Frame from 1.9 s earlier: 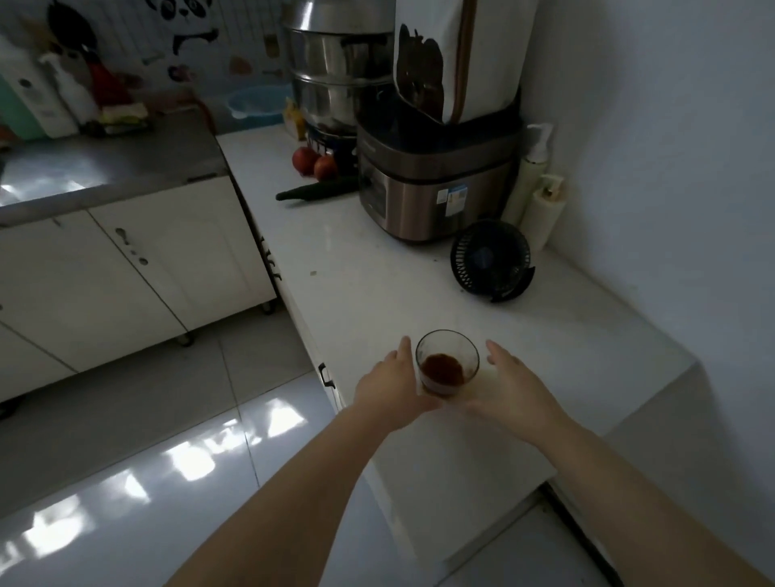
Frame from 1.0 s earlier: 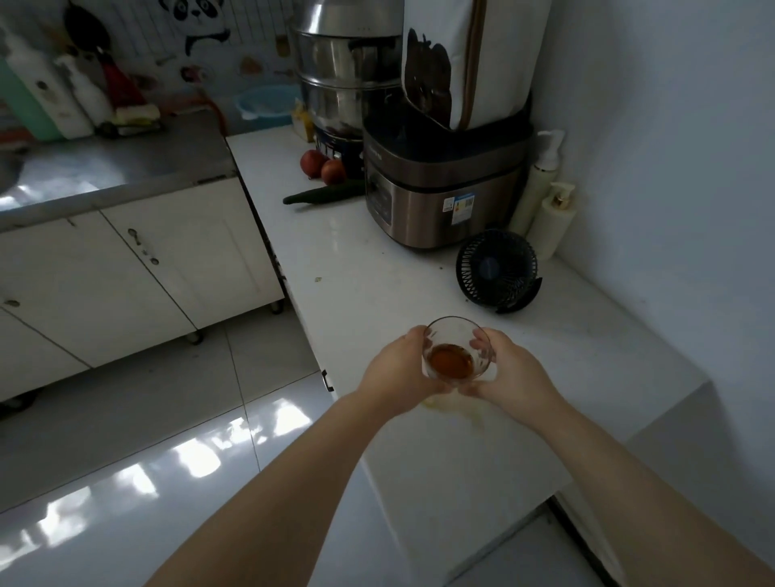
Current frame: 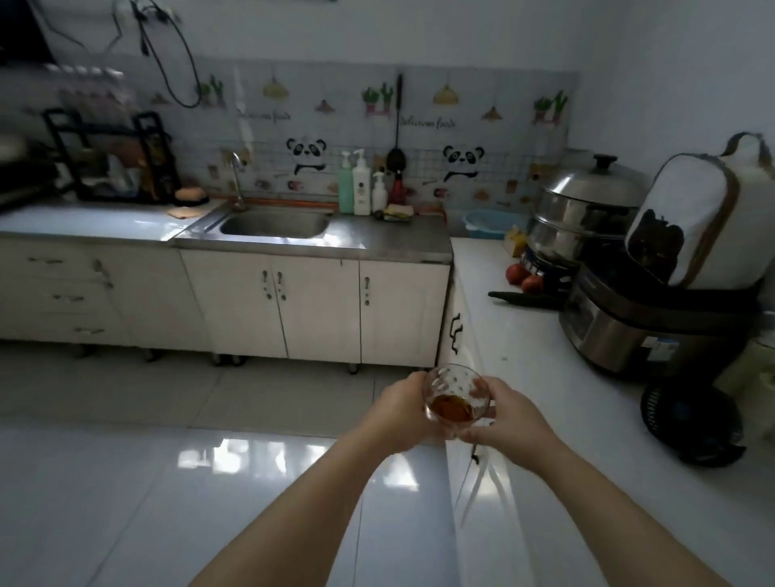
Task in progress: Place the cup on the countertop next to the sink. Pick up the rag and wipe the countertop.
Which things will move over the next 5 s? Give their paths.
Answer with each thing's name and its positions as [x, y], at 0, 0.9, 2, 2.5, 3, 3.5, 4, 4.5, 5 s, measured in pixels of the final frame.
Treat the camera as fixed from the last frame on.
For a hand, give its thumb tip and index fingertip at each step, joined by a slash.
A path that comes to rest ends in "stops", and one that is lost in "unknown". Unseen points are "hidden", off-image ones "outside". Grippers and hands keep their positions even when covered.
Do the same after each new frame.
clear glass cup with brown drink: [455, 399] [180, 267] [107, 195] [122, 190] [137, 194] [142, 200] stops
left hand: [461, 430]/[442, 375] [186, 284]/[176, 263] [111, 204]/[104, 198] [124, 196]/[119, 191] [138, 200]/[137, 195] [141, 208]/[143, 202] [141, 209]/[142, 202] [137, 216]/[134, 208] [133, 215]/[130, 207]
right hand: [453, 435]/[462, 381] [183, 288]/[189, 261] [102, 203]/[117, 191] [119, 197]/[131, 189] [133, 201]/[143, 193] [136, 207]/[149, 199] [141, 209]/[153, 201] [168, 214]/[175, 210] [169, 213]/[171, 214]

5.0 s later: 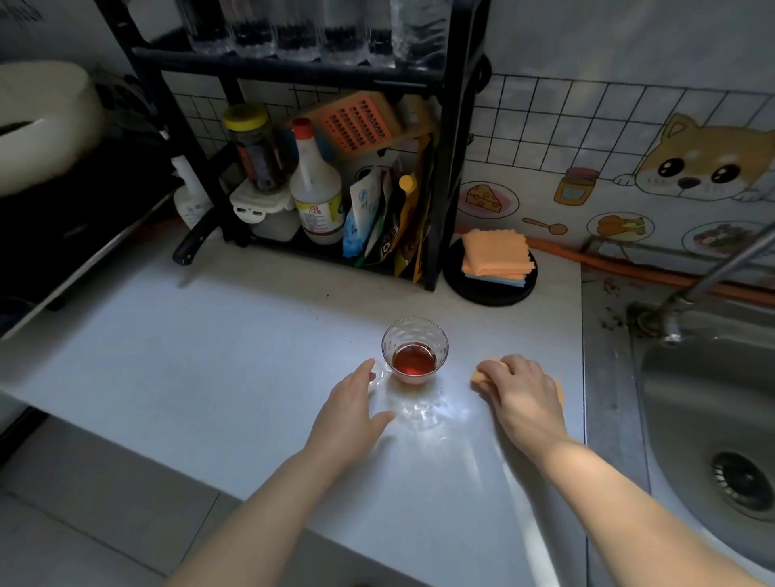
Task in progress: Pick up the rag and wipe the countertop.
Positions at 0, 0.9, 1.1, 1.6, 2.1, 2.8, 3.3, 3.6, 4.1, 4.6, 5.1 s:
orange cleaning rag: [518, 385] outside outside hidden hidden hidden hidden hidden hidden hidden hidden
left hand: [393, 406]/[371, 352] outside outside unknown
right hand: [482, 379]/[480, 373] outside outside unknown

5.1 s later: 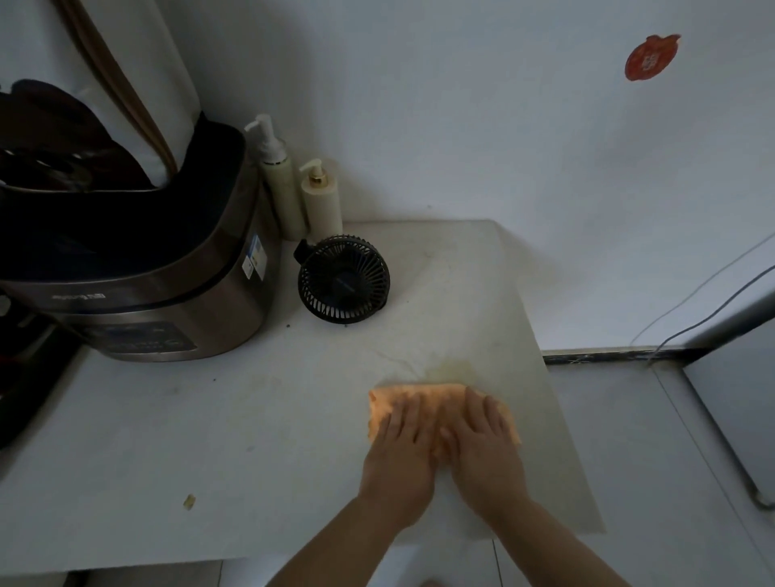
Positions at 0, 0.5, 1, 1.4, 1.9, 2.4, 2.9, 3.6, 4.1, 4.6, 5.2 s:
orange cleaning rag: [441, 413] [428, 362] [435, 401] [439, 349] [398, 401] [446, 376] [397, 421] [405, 442] [402, 446] [397, 446] [353, 448]
left hand: [438, 467]/[438, 409] [426, 378]/[418, 346] [429, 425]/[426, 419] [440, 359]/[430, 334] [402, 427]/[387, 386] [441, 390]/[439, 363] [389, 444]/[383, 428] [408, 464]/[401, 424] [407, 497]/[406, 424] [379, 477]/[373, 429] [292, 459]/[304, 397]
right hand: [445, 414]/[444, 417] [430, 371]/[431, 346] [441, 412]/[441, 398] [436, 356]/[444, 326] [403, 412]/[404, 400] [443, 383]/[454, 361] [403, 429]/[406, 416] [445, 452]/[463, 414] [458, 453]/[462, 414] [448, 439]/[448, 437] [379, 449]/[368, 437]

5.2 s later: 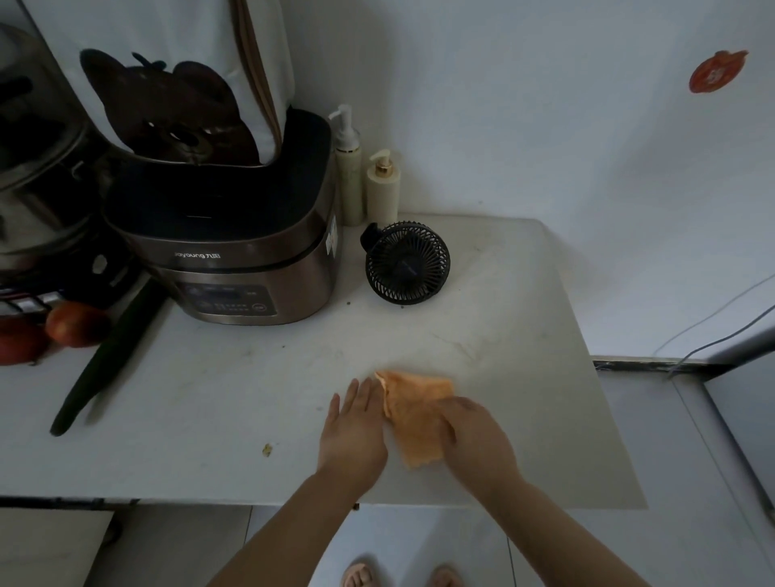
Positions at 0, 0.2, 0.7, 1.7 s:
orange cleaning rag: [418, 414] [417, 410] [462, 382] [481, 267]
left hand: [362, 419]/[372, 365] [370, 418]/[375, 364] [415, 391]/[405, 351] [421, 358]/[410, 323]
right hand: [444, 416]/[430, 407] [426, 458]/[402, 410] [464, 397]/[462, 368] [473, 283]/[475, 258]

